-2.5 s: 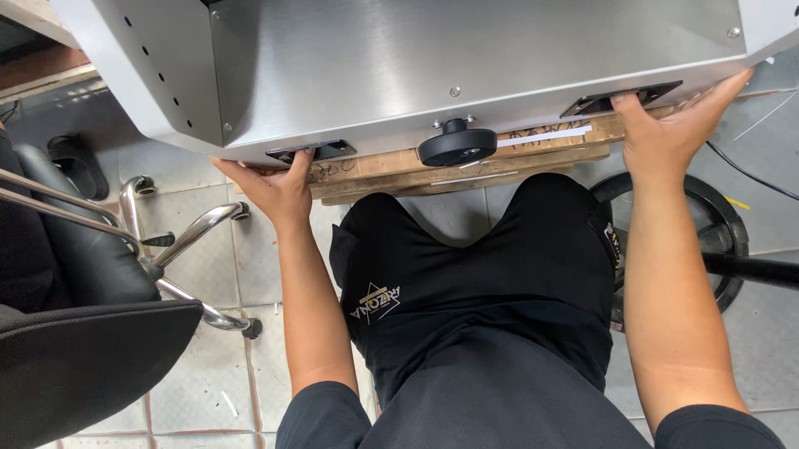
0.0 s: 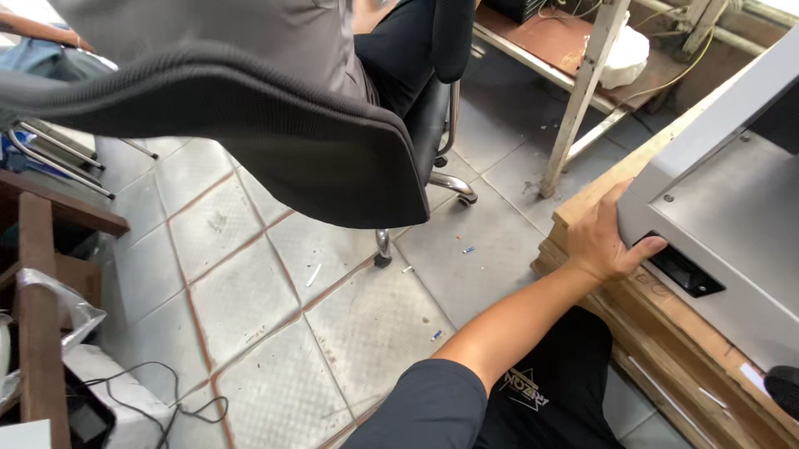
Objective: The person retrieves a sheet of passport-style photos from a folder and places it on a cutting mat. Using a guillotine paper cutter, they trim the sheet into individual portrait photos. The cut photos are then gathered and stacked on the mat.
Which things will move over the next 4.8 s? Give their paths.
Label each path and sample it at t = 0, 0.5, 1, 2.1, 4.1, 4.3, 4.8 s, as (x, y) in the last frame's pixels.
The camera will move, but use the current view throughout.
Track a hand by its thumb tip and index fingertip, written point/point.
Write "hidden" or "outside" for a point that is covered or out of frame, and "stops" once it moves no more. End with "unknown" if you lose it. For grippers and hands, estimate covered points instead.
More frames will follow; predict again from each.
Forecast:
left hand: (687, 227)/(634, 162) (689, 233)/(638, 166) (674, 254)/(636, 210) (681, 270)/(645, 224) outside outside outside/(743, 341)

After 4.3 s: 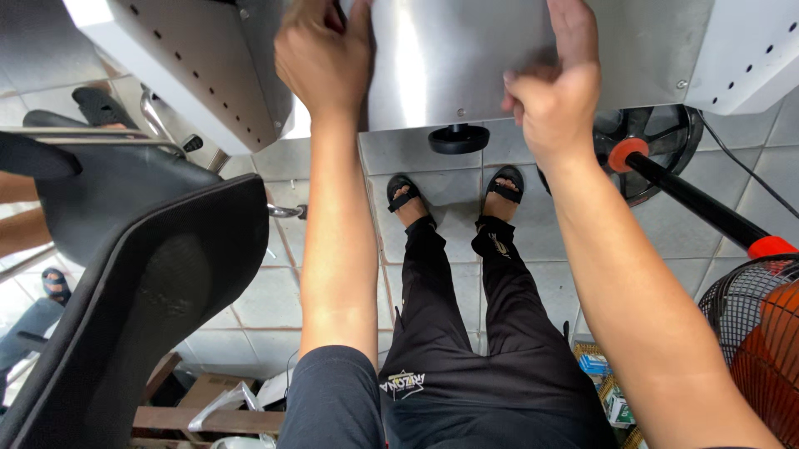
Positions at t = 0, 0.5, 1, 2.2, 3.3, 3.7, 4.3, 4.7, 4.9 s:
sheet of passport photos: hidden outside (32, 355) outside outside (267, 446) outside outside outside
light blue bound booklet: hidden (459, 35) (405, 38) (283, 448) (414, 407) (495, 216) (224, 346) hidden hidden
left hand: outside/(340, 21) (396, 152)/(374, 140) (1, 403)/outside outside outside outside outside outside outside
right hand: (513, 73)/outside (535, 129)/(554, 103) (460, 98)/(472, 83) outside/(319, 428) (412, 434)/(427, 398) (446, 221)/(453, 214) (192, 340)/(208, 306) outside outside

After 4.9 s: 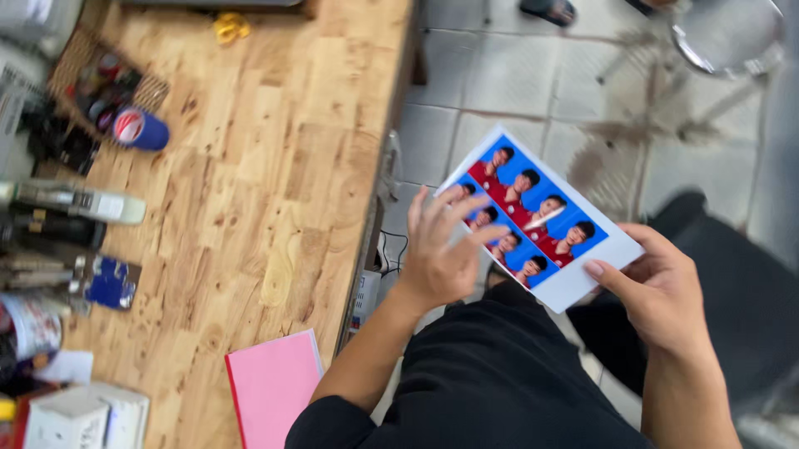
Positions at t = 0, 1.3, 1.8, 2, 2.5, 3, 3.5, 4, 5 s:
sheet of passport photos: (534, 218) (264, 16) (270, 58) (268, 74) (282, 120) (288, 207) (163, 48) outside outside
yellow-handled scissors: (230, 25) (230, 25) (230, 25) (230, 25) (229, 80) (226, 173) stops
left hand: (475, 246)/(492, 226) (234, 11)/(225, 14) (248, 48)/(223, 40) (246, 65)/(220, 54) (250, 115)/(218, 113) (251, 208)/(217, 232) (146, 64)/(122, 65) outside outside
right hand: (593, 266)/(599, 233) outside outside outside outside outside outside outside outside

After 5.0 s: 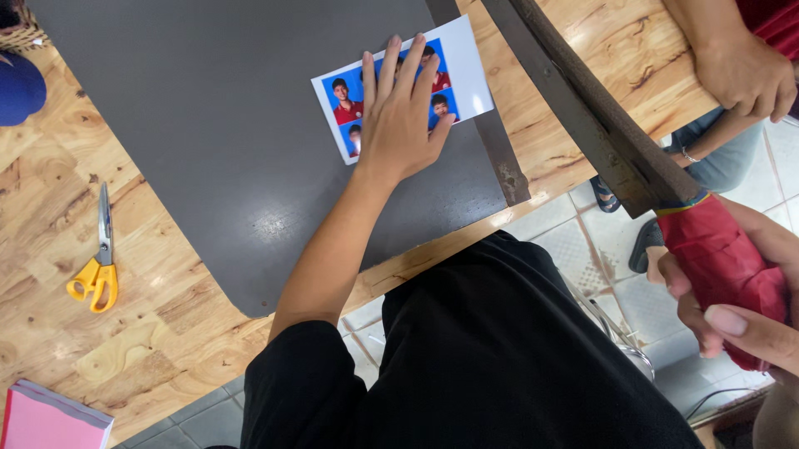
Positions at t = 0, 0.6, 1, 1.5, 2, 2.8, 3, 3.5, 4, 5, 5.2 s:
sheet of passport photos: (402, 90) (426, 82) (425, 82) (425, 81) (424, 78) (421, 76) (419, 76) (416, 73) (405, 80) (407, 87) (408, 88)
guillotine blade arm with red handle: (618, 143) (619, 155) (616, 157) (614, 156) (611, 147) (607, 144) (605, 144) (535, 139) (577, 133) (567, 142) (560, 141)
left hand: (451, 119)/(432, 60) (478, 106)/(461, 40) (475, 106)/(456, 41) (477, 102)/(451, 39) (475, 98)/(451, 35) (473, 98)/(447, 33) (473, 97)/(446, 32) (474, 97)/(447, 31) (461, 113)/(455, 44) (473, 109)/(476, 77) (474, 108)/(475, 81)
right hand: (708, 318)/(684, 217) (720, 329)/(674, 244) (716, 335)/(669, 247) (724, 340)/(684, 221) (723, 331)/(685, 217) (685, 321)/(691, 209) (681, 312)/(689, 206) (581, 255)/(579, 192) (630, 283)/(634, 202) (615, 269)/(622, 200) (610, 268)/(614, 199)

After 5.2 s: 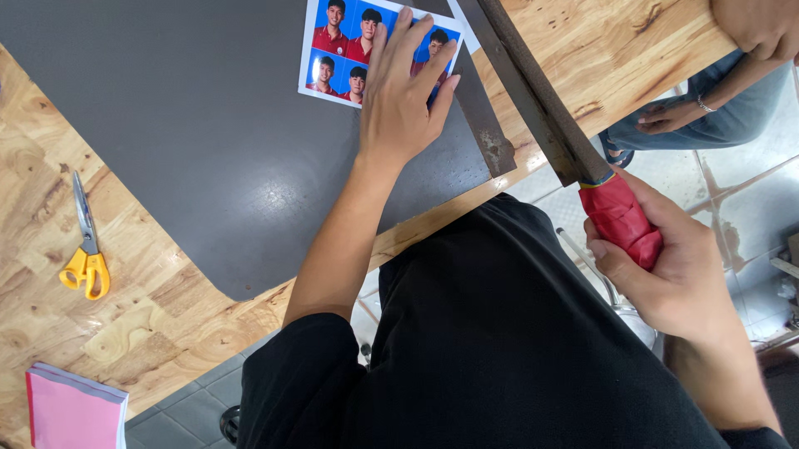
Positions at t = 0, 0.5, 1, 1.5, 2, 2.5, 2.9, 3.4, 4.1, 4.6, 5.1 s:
sheet of passport photos: (380, 56) (379, 57) (376, 58) (377, 58) (375, 60) (378, 58) (379, 60) (403, 69) (402, 75) (397, 75) (394, 75)
guillotine blade arm with red handle: (543, 115) (530, 117) (527, 118) (526, 120) (523, 119) (532, 116) (545, 107) (543, 108) (535, 113) stops
left hand: (454, 76)/(453, 45) (452, 79)/(450, 51) (452, 79)/(450, 53) (453, 77)/(451, 50) (450, 78)/(449, 51) (452, 85)/(452, 60) (411, 45)/(355, 2) (449, 73)/(446, 19) (448, 71)/(446, 22) (442, 74)/(443, 24) (441, 73)/(443, 24)
right hand: (594, 252)/(602, 177) (578, 242)/(582, 172) (572, 238)/(575, 172) (572, 238)/(576, 172) (571, 239)/(575, 172) (582, 239)/(586, 173) (600, 253)/(611, 174) (597, 247)/(613, 171) (584, 241)/(590, 172) stops

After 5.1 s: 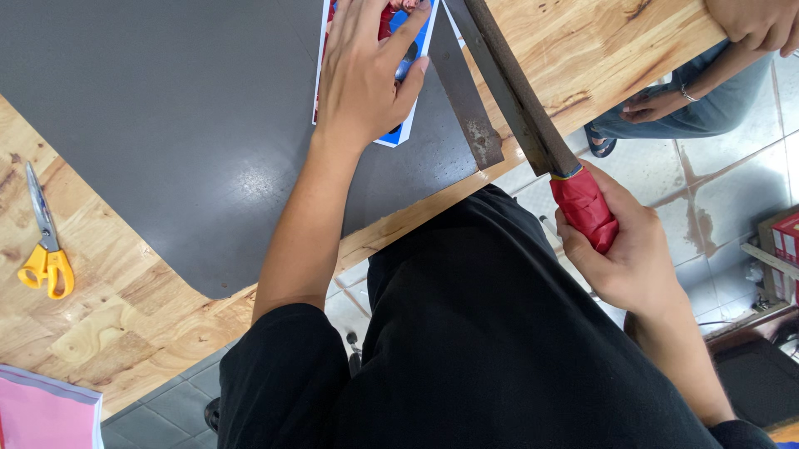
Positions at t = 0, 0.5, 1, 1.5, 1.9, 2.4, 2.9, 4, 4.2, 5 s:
sheet of passport photos: (372, 60) (371, 63) (373, 63) (360, 58) (355, 53) (360, 48) stops
guillotine blade arm with red handle: (517, 107) (516, 110) (539, 103) (538, 98) (536, 97) (537, 98) (530, 102) (521, 110) stops
left hand: (422, 58)/(424, 5) (421, 60)/(425, 5) (422, 71)/(422, 17) (418, 74)/(403, 21) (426, 53)/outside (434, 51)/(428, 7) (440, 51)/(428, 5) (437, 52)/(429, 8) stops
right hand: (565, 236)/(570, 168) (565, 235)/(566, 169) (586, 249)/(595, 172) (584, 243)/(595, 171) (580, 244)/(592, 170) (577, 246)/(592, 171) (576, 241)/(587, 170) (567, 238)/(571, 170) stops

